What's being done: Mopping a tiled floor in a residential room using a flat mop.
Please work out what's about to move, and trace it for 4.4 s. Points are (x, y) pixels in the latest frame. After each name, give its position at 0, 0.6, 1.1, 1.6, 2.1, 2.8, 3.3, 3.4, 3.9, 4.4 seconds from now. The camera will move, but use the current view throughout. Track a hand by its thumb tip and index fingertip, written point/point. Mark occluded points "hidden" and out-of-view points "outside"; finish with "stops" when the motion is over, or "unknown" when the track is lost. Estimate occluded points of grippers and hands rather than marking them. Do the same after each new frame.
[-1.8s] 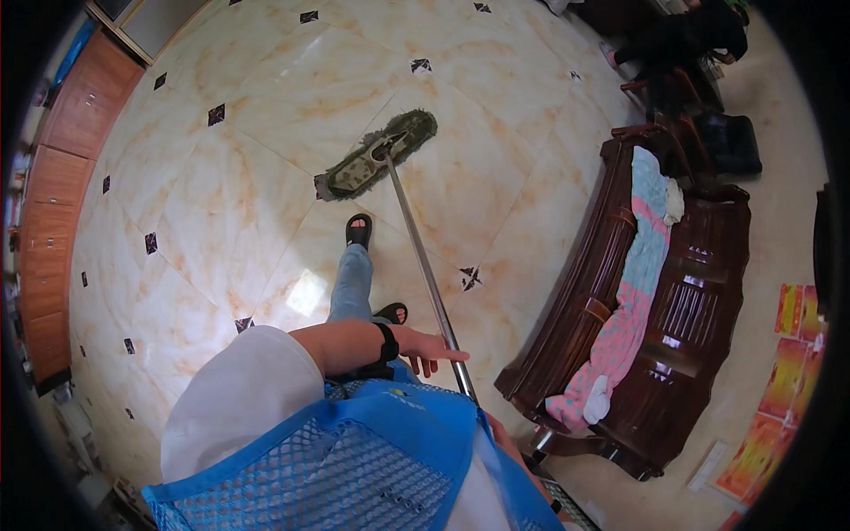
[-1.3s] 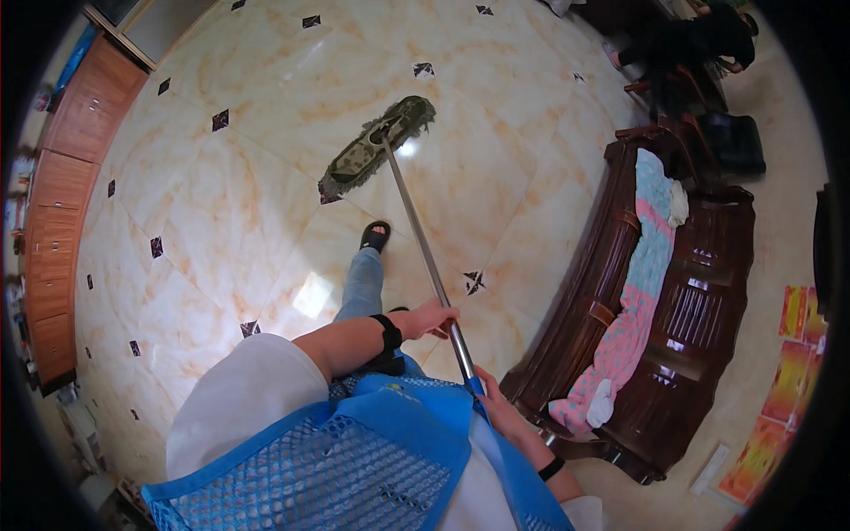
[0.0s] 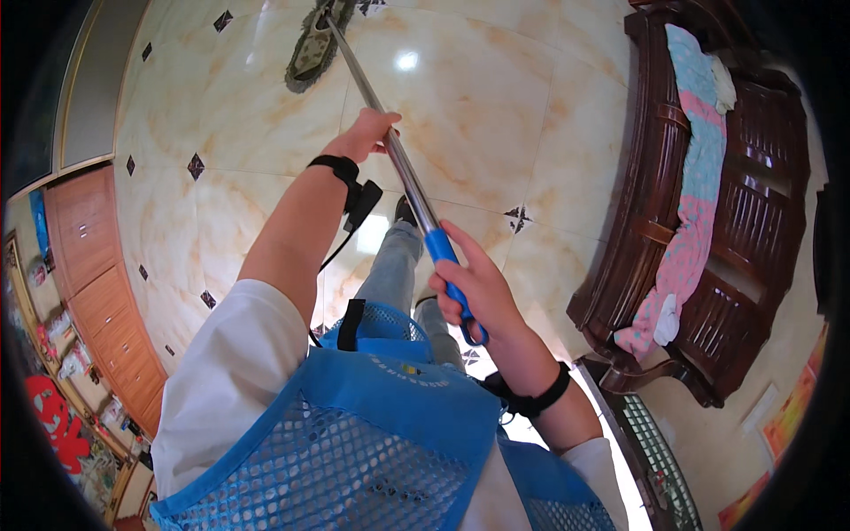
flat mop with metal pole and blue grip: (375, 106) (496, 261) (508, 327) (526, 290) (576, 193) (587, 203) (598, 318) (594, 337) (574, 381) (562, 395)
left hand: (400, 117)/(395, 127) (515, 289)/(495, 292) (514, 367)/(495, 366) (530, 307)/(516, 301) (576, 208)/(562, 210) (588, 237)/(569, 233) (587, 327)/(575, 325) (583, 345)/(571, 341) (553, 398)/(556, 392) (550, 403)/(552, 398)
right hand: (442, 268)/(445, 227) (522, 429)/(530, 402) (510, 481)/(514, 462) (535, 436)/(541, 412) (603, 316)/(598, 288) (608, 352)/(607, 326) (587, 443)/(587, 425) (581, 453)/(581, 437) (551, 487)/(555, 474) (536, 487)/(542, 472)

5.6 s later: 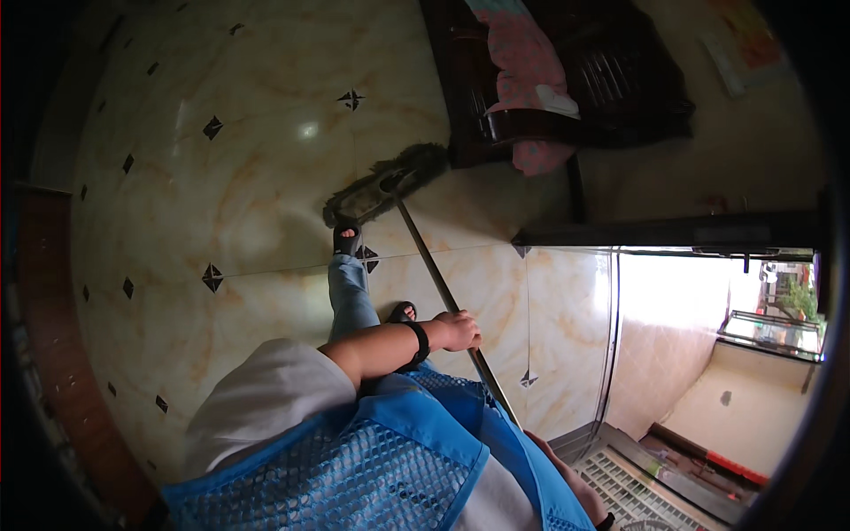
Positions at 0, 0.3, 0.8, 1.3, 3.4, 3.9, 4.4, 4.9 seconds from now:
flat mop with metal pole and blue grip: (434, 272) (418, 246) (367, 165) (324, 109) (357, 167) (275, 152) (265, 190) (358, 267)
left hand: (472, 344)/(468, 345) (459, 315)/(455, 316) (404, 221)/(402, 224) (352, 153)/(354, 153) (413, 197)/(410, 200) (310, 179)/(314, 176) (320, 213)/(313, 211) (410, 277)/(409, 277)
right hand: (511, 429)/(512, 399) (494, 416)/(496, 383) (455, 335)/(455, 283) (391, 211)/(397, 181) (542, 270)/(535, 239) (383, 215)/(375, 189) (396, 274)/(386, 248) (547, 352)/(542, 332)

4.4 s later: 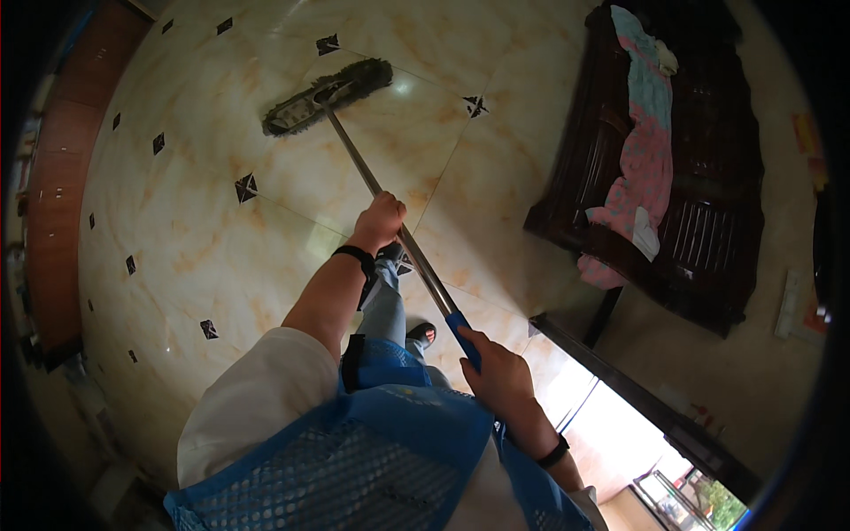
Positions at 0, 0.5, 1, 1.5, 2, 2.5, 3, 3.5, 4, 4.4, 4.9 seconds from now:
flat mop with metal pole and blue grip: (368, 178) (420, 312) (449, 354) (414, 320) (289, 200) (221, 171) (247, 235) (338, 351) (366, 370) (329, 333) (213, 243)
left hand: (400, 220)/(396, 216) (448, 328)/(447, 327) (495, 391)/(491, 389) (465, 364)/(461, 361) (343, 236)/(344, 234) (263, 205)/(269, 193) (301, 264)/(301, 255) (398, 372)/(401, 367) (425, 401)/(425, 398) (399, 364)/(397, 361) (271, 262)/(252, 252)
right hand: (465, 362)/(468, 332) (528, 464)/(534, 448) (572, 488)/(577, 479) (536, 476)/(547, 459) (409, 364)/(416, 334) (282, 291)/(277, 259) (340, 376)/(332, 346) (456, 481)/(455, 461) (478, 493)/(481, 474) (458, 461)/(461, 441) (283, 382)/(286, 349)

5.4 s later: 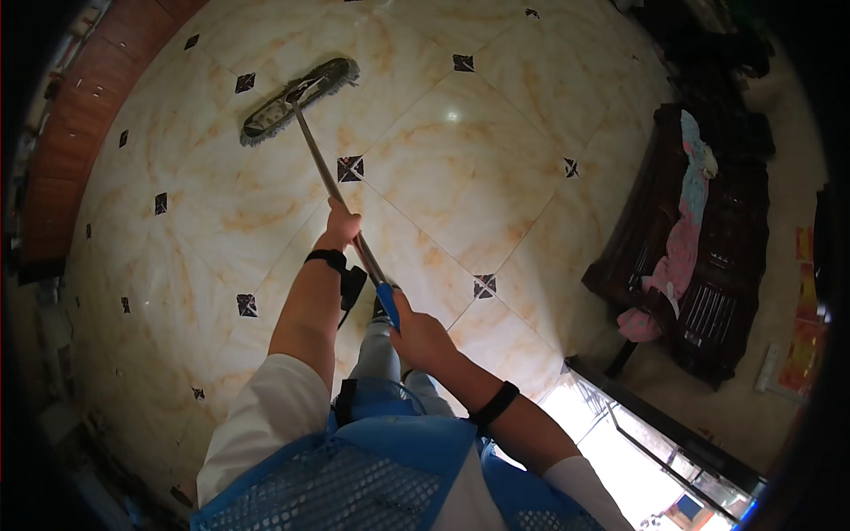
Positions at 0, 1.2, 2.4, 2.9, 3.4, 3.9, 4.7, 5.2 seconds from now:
flat mop with metal pole and blue grip: (329, 183) (449, 416) (332, 303) (246, 231) (273, 273) (351, 387) (409, 460) (383, 425)
left hand: (356, 216)/(337, 205) (493, 425)/(486, 429) (400, 311)/(363, 293) (309, 246)/(309, 233) (332, 291)/(294, 272) (409, 388)/(370, 374) (463, 454)/(455, 449) (448, 424)/(438, 419)
right hand: (397, 331)/(399, 296) (531, 514)/(539, 495) (456, 465)/(460, 430) (340, 397)/(331, 344) (376, 439)/(371, 395) (459, 502)/(458, 478) (507, 530)/(511, 519) (510, 507)/(509, 494)

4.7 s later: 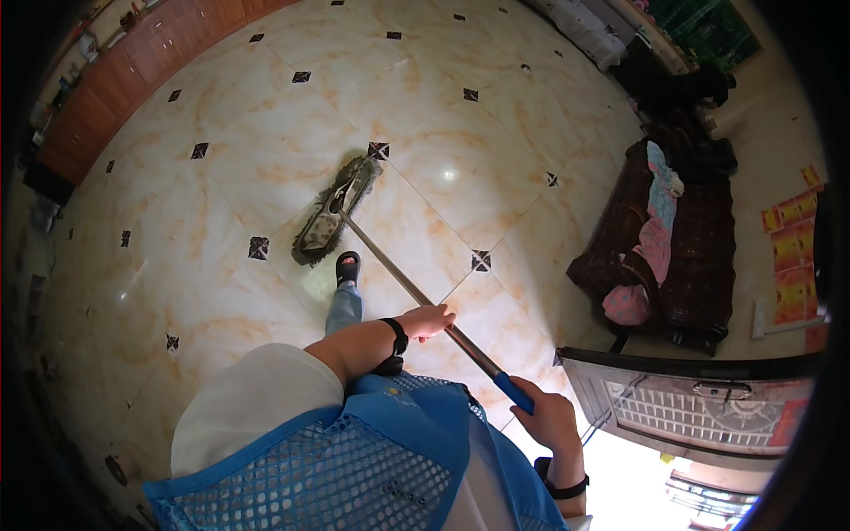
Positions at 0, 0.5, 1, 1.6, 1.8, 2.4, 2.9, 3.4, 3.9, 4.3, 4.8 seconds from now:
flat mop with metal pole and blue grip: (396, 275) (381, 221) (341, 147) (286, 115) (284, 123) (319, 184) (374, 260) (371, 266) (325, 205) (285, 145) (269, 140)
left hand: (452, 317)/(443, 322) (438, 259)/(428, 269) (388, 179)/(383, 191) (311, 145)/(299, 141) (309, 157)/(292, 150) (359, 220)/(351, 223) (439, 301)/(426, 304) (437, 305)/(425, 312) (367, 250)/(366, 252) (321, 169)/(322, 174) (302, 161)/(304, 166)
right hand: (515, 412)/(518, 382) (512, 327)/(508, 302) (452, 204)/(446, 185) (334, 142)/(334, 130) (338, 162)/(332, 150) (420, 272)/(405, 240) (517, 385)/(508, 352) (510, 385)/(505, 358) (428, 292)/(426, 267) (355, 181)/(356, 162) (329, 174)/(330, 157)

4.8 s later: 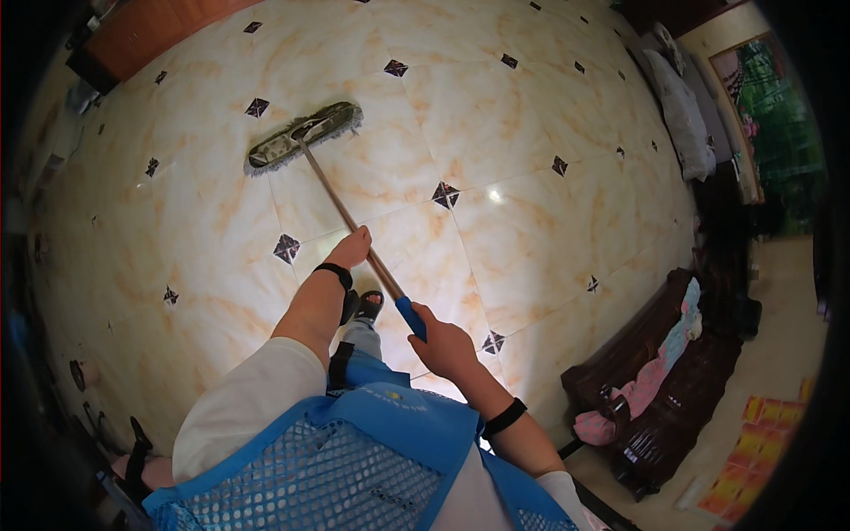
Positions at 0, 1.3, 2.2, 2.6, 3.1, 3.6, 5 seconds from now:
flat mop with metal pole and blue grip: (340, 208) (445, 430) (447, 344) (476, 290) (485, 344) (488, 436) (572, 341)
left hand: (371, 235)/(370, 235) (480, 472)/(461, 464) (454, 409)/(443, 407) (471, 320)/(467, 318) (480, 378)/(475, 355) (478, 465)/(467, 461) (555, 364)/(550, 364)
right hand: (413, 339)/(418, 306) outside/(508, 530) (467, 485)/(479, 466) (493, 418)/(500, 398) (484, 475)/(495, 455) outside (569, 432)/(569, 419)

